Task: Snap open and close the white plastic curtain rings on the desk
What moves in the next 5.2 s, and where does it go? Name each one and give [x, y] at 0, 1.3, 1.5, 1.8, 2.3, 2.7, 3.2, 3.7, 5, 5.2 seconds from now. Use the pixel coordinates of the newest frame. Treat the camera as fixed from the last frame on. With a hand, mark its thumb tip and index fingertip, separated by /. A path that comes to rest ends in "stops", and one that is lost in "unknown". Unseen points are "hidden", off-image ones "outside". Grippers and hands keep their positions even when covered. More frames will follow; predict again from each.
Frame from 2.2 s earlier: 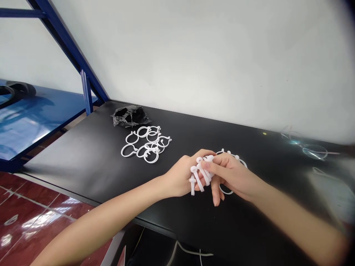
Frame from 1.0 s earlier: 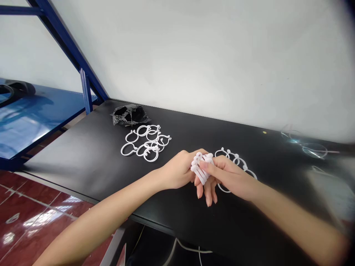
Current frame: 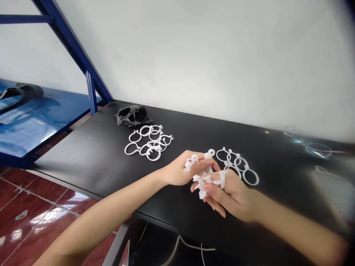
bunch of white curtain rings: [236, 165] [236, 165] [236, 165] [236, 165] [237, 166] [239, 171] [238, 174] [248, 167] [228, 151] [224, 148]
left hand: [214, 158]/[216, 171] [141, 139]/[143, 136] [193, 162]/[196, 158] [232, 180]/[234, 165] [213, 160]/[215, 163] [228, 181]/[224, 183] [223, 175]/[216, 175] [241, 197]/[235, 194] [225, 145]/[226, 152] [220, 142]/[222, 149]
right hand: [203, 182]/[203, 203] [234, 155]/[232, 154] [249, 162]/[240, 157] [242, 158]/[236, 155] [238, 144]/[236, 141] [247, 161]/[242, 159] [244, 172]/[240, 169] [251, 158]/[251, 157] [229, 153]/[224, 152] [224, 151]/[218, 146]

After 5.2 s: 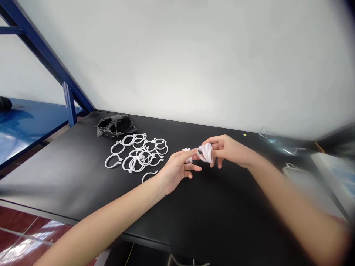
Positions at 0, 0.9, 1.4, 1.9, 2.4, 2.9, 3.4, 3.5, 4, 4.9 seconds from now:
bunch of white curtain rings: [201, 154] [195, 156] [201, 166] [199, 167] [195, 159] [189, 161] [184, 163] [184, 164] [189, 164] [188, 166]
left hand: [198, 148]/[202, 154] [207, 162]/[206, 158] [209, 182]/[209, 178] [200, 181]/[202, 172] [189, 157]/[194, 149] [199, 158]/[204, 150] [201, 157]/[211, 153] [202, 160]/[210, 151] [200, 169]/[204, 151] [190, 168]/[201, 154]
right hand: [204, 156]/[199, 151] [199, 156]/[195, 165] [211, 178]/[193, 155] [201, 177]/[204, 163] [193, 171]/[196, 159] [199, 163]/[191, 158] [182, 183]/[182, 171] [182, 183]/[184, 174] [190, 174]/[185, 177] [188, 161]/[184, 181]

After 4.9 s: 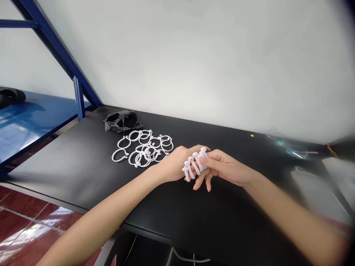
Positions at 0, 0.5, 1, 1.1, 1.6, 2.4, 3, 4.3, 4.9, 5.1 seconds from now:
bunch of white curtain rings: [195, 164] [196, 161] [196, 165] [196, 165] [196, 162] [193, 165] [193, 172] [198, 152] stops
left hand: [196, 166]/[207, 153] [195, 164]/[201, 162] [200, 163]/[202, 163] [200, 162]/[199, 163] [196, 157]/[195, 159] [199, 159]/[201, 156] [204, 160]/[207, 167] [196, 151]/[195, 161] [192, 157]/[191, 162] [197, 155]/[191, 163]
right hand: [195, 158]/[190, 178] [191, 166]/[190, 180] [197, 165]/[200, 193] [196, 165]/[197, 189] [198, 164]/[204, 175] [198, 165]/[202, 183] [200, 185]/[206, 200] [193, 163]/[195, 169] [191, 159]/[198, 172] [192, 159]/[199, 175]

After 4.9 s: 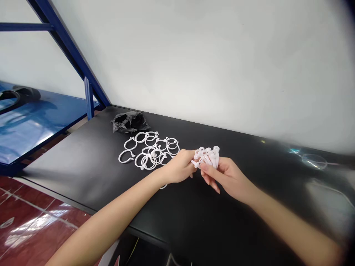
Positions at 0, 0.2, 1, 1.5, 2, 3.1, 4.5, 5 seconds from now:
bunch of white curtain rings: [206, 158] [209, 160] [180, 154] hidden hidden hidden hidden hidden
pile of white curtain rings: [150, 150] [150, 150] [155, 150] [180, 159] [209, 168] [211, 163] stops
white plastic curtain ring: hidden hidden hidden hidden hidden [225, 183] [225, 179] [232, 187]
left hand: [199, 163]/[199, 169] [204, 163]/[198, 170] [138, 143]/[140, 137] [177, 158]/[179, 144] [200, 173]/[204, 143] [222, 189]/[228, 181] [220, 185]/[224, 187] [221, 194]/[232, 186]
right hand: [200, 167]/[206, 181] [201, 167]/[207, 185] [178, 160]/[177, 159] [207, 180]/[204, 169] [234, 171]/[232, 164] [225, 188]/[229, 175] [224, 192]/[232, 177] [234, 189]/[230, 183]

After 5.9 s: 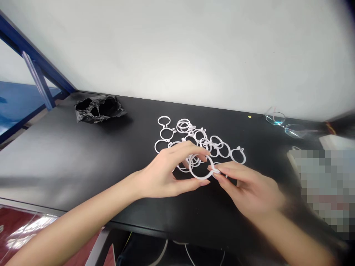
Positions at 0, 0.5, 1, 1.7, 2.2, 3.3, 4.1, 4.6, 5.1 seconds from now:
white plastic curtain ring: [201, 167] [129, 144] [130, 134] stops
white plastic curtain ring: [219, 168] [216, 171] [201, 182] [197, 177] [199, 186] [131, 139] [124, 147] stops
white plastic curtain ring: [239, 156] [239, 156] [239, 156] [239, 156] [239, 156] [238, 157] [197, 172] [194, 182] [138, 137]
left hand: [204, 180]/[210, 154] [134, 149]/[132, 137] [207, 191]/[200, 178] [213, 192]/[207, 167] [217, 208]/[214, 182] [144, 139]/[140, 133] [216, 187]/[201, 165] [202, 190]/[191, 184] [150, 138]/[148, 132]
right hand: [216, 172]/[215, 168] [225, 168]/[222, 164] [219, 179]/[211, 171] [212, 180]/[209, 178] [215, 186]/[207, 187] [246, 153]/[237, 150] [208, 180]/[205, 180] [206, 193]/[200, 198] [227, 154]/[224, 147]

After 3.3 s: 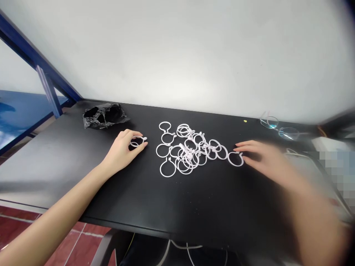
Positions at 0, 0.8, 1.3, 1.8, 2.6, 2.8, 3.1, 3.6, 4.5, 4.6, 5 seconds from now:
white plastic curtain ring: [135, 143] [130, 150] stops
white plastic curtain ring: [236, 159] [197, 172] [194, 181] [142, 142] [129, 145] stops
white plastic curtain ring: [221, 152] [221, 152] [221, 152] [221, 152] [224, 158] [222, 160] [219, 155] [209, 157] [205, 182] [200, 182] [198, 174]
left hand: [147, 143]/[143, 138] [215, 186]/[200, 167] [202, 188]/[192, 184] [154, 142]/[151, 137] [192, 176]/[185, 153] [191, 181]/[186, 165] [192, 181]/[188, 168] [202, 179]/[202, 163] [207, 203]/[204, 169] [207, 200]/[203, 172] [198, 183]/[201, 168]
right hand: [243, 155]/[235, 153] [208, 180]/[204, 179] [205, 191]/[200, 195] [225, 156]/[222, 149] [223, 156]/[220, 157] [221, 158]/[218, 160] [222, 155]/[220, 155] [216, 163]/[213, 164] [204, 184]/[200, 184] [201, 185]/[196, 181] [210, 176]/[206, 169]

